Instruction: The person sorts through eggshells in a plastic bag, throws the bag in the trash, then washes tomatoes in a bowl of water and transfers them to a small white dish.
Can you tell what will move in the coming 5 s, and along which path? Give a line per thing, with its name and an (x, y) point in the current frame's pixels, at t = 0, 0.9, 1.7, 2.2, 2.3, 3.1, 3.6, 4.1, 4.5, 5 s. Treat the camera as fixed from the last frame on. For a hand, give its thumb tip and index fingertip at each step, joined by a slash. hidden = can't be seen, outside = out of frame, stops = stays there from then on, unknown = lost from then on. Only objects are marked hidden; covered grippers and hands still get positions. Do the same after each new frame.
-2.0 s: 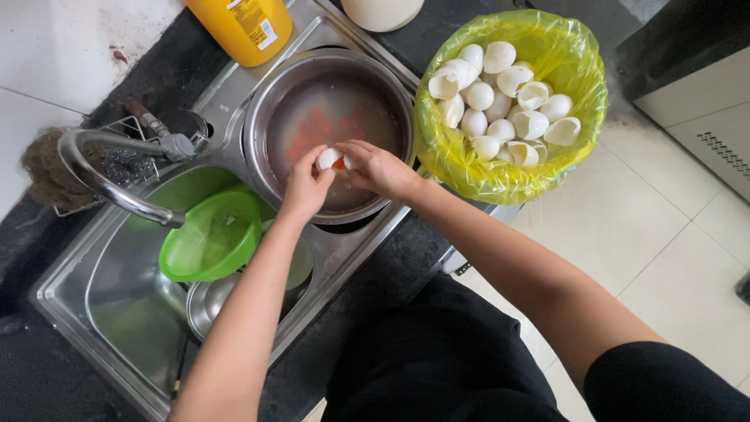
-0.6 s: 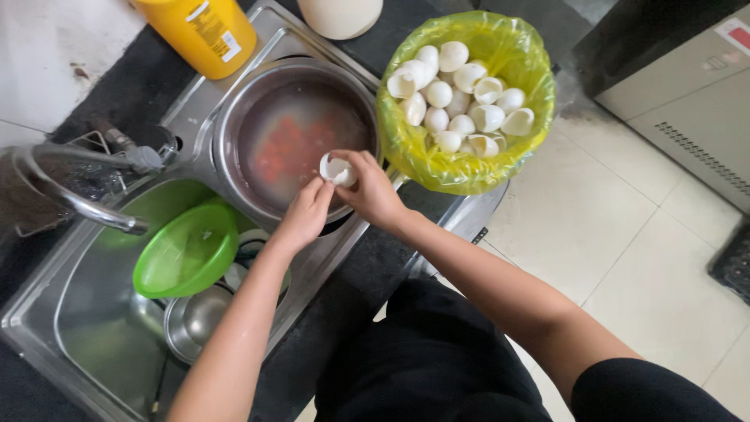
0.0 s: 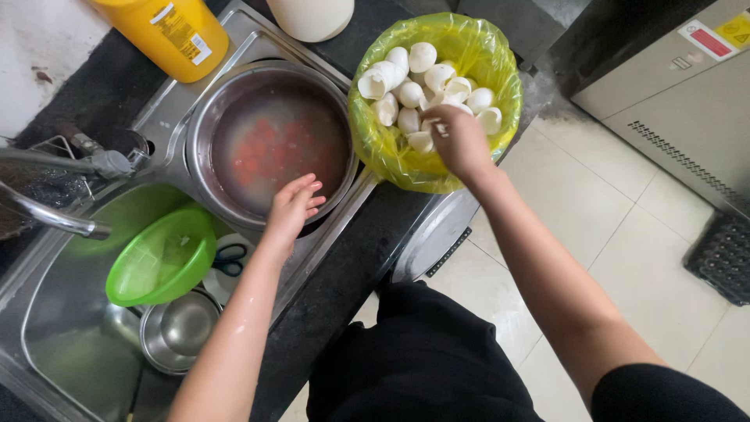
white egg: hidden hidden (349, 202) (295, 185) (291, 182) (273, 170) (253, 177) (291, 164) hidden hidden
left hand: (311, 186)/(313, 177) (313, 196)/(318, 185) (304, 199)/(308, 188) (293, 191)/(294, 172) (288, 187)/(289, 169) (271, 181)/(265, 163) (257, 189)/(251, 165) (266, 165)/(279, 154) (269, 175)/(278, 168) (282, 184)/(291, 176)
right hand: (440, 128)/(430, 110) (409, 129)/(438, 107) (353, 223)/(344, 194) (298, 177)/(300, 180) (291, 176)/(297, 176) (271, 176)/(270, 154) (289, 184)/(271, 165) (282, 179)/(291, 145) (410, 134)/(421, 87) (384, 107)/(400, 84)

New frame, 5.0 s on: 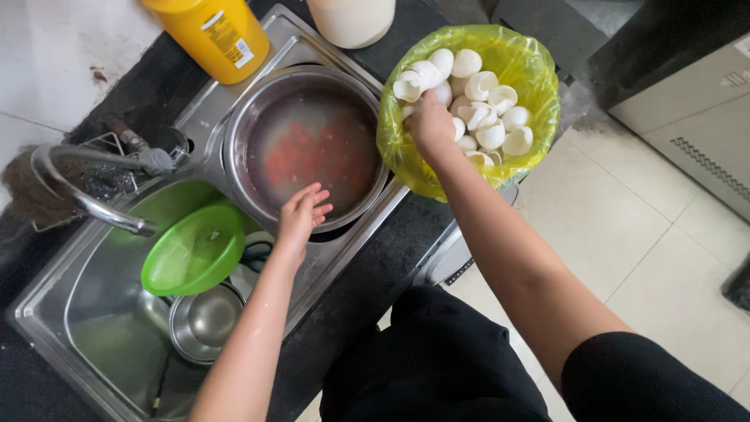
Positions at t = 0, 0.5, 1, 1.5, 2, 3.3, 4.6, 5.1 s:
white egg: hidden hidden hidden (368, 199) (353, 205) (301, 185) (335, 173) (449, 133)
left hand: (310, 193)/(318, 185) (309, 198)/(318, 190) (314, 193)/(323, 186) (310, 197)/(319, 190) (298, 206)/(306, 198) (304, 193)/(298, 176) (312, 175)/(325, 161) (312, 163)/(330, 160)
right hand: (411, 118)/(428, 95) (408, 119)/(416, 110) (422, 130)/(427, 120) (361, 203)/(376, 188) (346, 215)/(344, 189) (302, 192)/(303, 170) (322, 185)/(326, 151) (443, 139)/(445, 124)

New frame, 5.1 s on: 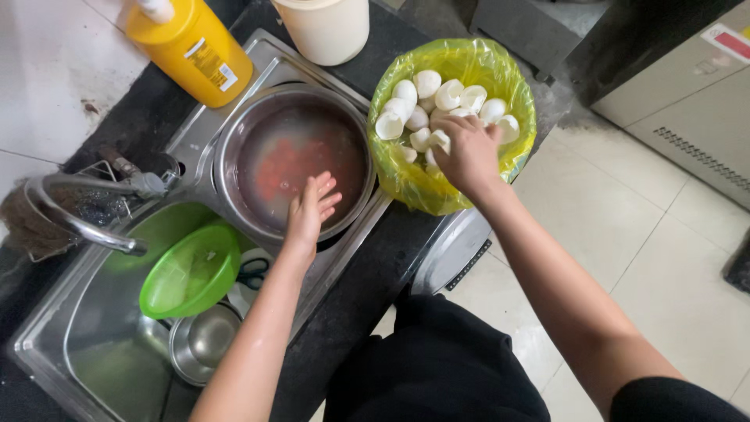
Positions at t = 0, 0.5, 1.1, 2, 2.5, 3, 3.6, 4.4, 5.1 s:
white egg: (417, 117) (390, 163) (356, 219) (314, 208) (305, 194) (299, 194) (281, 201) (331, 155) hidden
left hand: (309, 178)/(326, 174) (312, 201)/(323, 195) (303, 213)/(311, 203) (307, 212)/(309, 195) (302, 203)/(296, 188) (295, 205)/(290, 188) (283, 210)/(283, 189) (291, 185)/(300, 176) (303, 196)/(306, 185)
right hand: (434, 147)/(435, 132) (409, 129)/(419, 107) (364, 232)/(359, 201) (312, 196)/(319, 201) (301, 205)/(304, 175) (306, 200)/(296, 181) (314, 202)/(287, 190) (325, 182)/(335, 154) (420, 141)/(413, 110)

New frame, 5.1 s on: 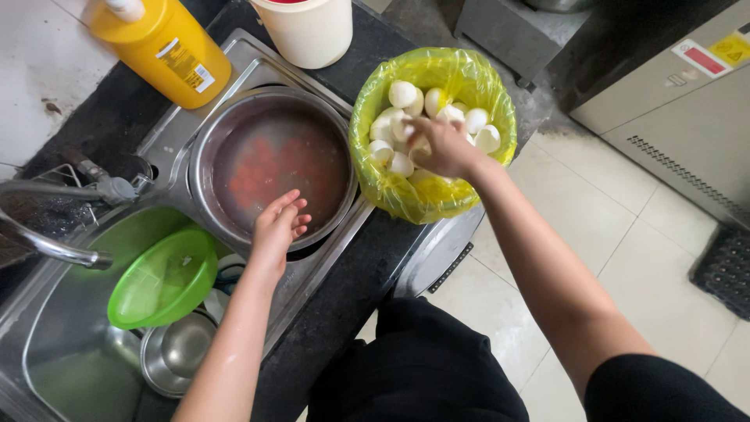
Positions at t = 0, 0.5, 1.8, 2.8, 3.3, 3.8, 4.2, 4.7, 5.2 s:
off-white egg: hidden hidden (389, 140) (298, 221) (292, 211) (287, 210) (282, 218) (282, 212) (280, 199)
left hand: (293, 206)/(297, 194) (299, 213)/(302, 200) (290, 224)/(294, 209) (293, 225)/(295, 208) (291, 218)/(284, 202) (288, 219)/(283, 202) (276, 227)/(277, 209) (269, 218)/(270, 204) (261, 206)/(261, 192)
right hand: (414, 153)/(407, 121) (419, 113)/(421, 98) (375, 150)/(393, 130) (294, 216)/(308, 214) (285, 221)/(289, 197) (288, 224)/(287, 196) (301, 226)/(281, 202) (307, 220)/(284, 199) (301, 206)/(276, 191)

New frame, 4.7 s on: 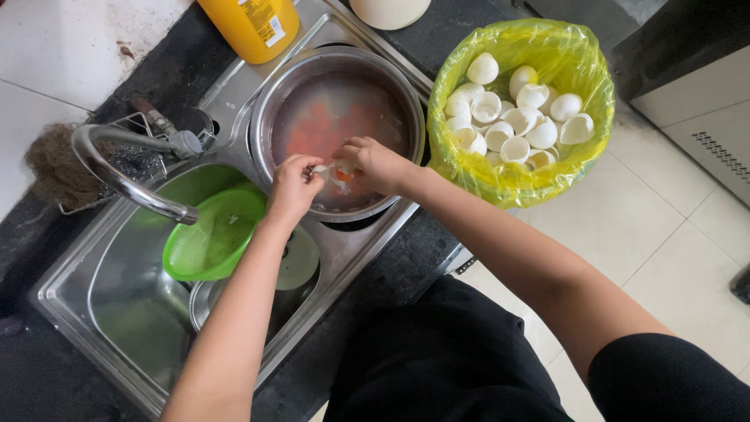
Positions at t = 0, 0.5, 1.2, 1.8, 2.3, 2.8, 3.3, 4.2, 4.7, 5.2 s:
off-white egg: (332, 170) (332, 156) (360, 157) hidden hidden hidden hidden hidden hidden hidden
white egg: (523, 80) (523, 80) (523, 80) (523, 80) (525, 66) (526, 51) (426, 188) (352, 179) (334, 158) (338, 153)
left hand: (318, 175)/(320, 160) (311, 162)/(312, 147) (342, 155)/(344, 149) (359, 158)/(362, 149) (364, 163)/(367, 155) (363, 167)/(366, 158) (355, 179)/(359, 168) (347, 179)/(349, 162) (331, 168)/(328, 153) (326, 171)/(321, 152)
right hand: (357, 179)/(336, 157) (354, 165)/(331, 146) (353, 171)/(354, 136) (508, 73)/(511, 64) (487, 87)/(519, 45) (490, 78)/(512, 31) (400, 200)/(403, 163) (354, 157)/(356, 170) (334, 165)/(336, 139) (341, 164)/(336, 139)

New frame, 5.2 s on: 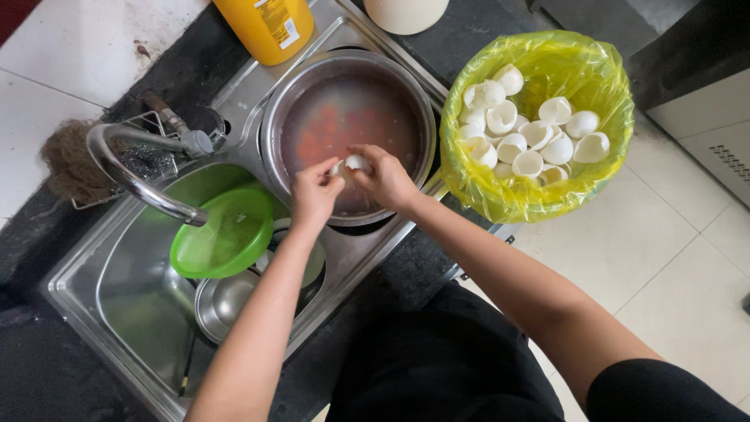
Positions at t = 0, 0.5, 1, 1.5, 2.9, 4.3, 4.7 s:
white egg: (354, 164) (320, 167) (364, 159) hidden hidden hidden hidden
off-white egg: hidden hidden hidden hidden (404, 183) (336, 177) (335, 177)
left hand: (338, 178)/(334, 158) (312, 170)/(312, 153) (354, 157)/(353, 137) (371, 141)/(360, 121) (360, 167)/(360, 153) (339, 182)/(336, 166) (329, 189)/(326, 163)
right hand: (354, 173)/(350, 147) (356, 184)/(329, 140) (351, 176)/(353, 143) (518, 90)/(528, 53) (398, 194)/(406, 165) (340, 189)/(336, 161) (359, 182)/(336, 164)

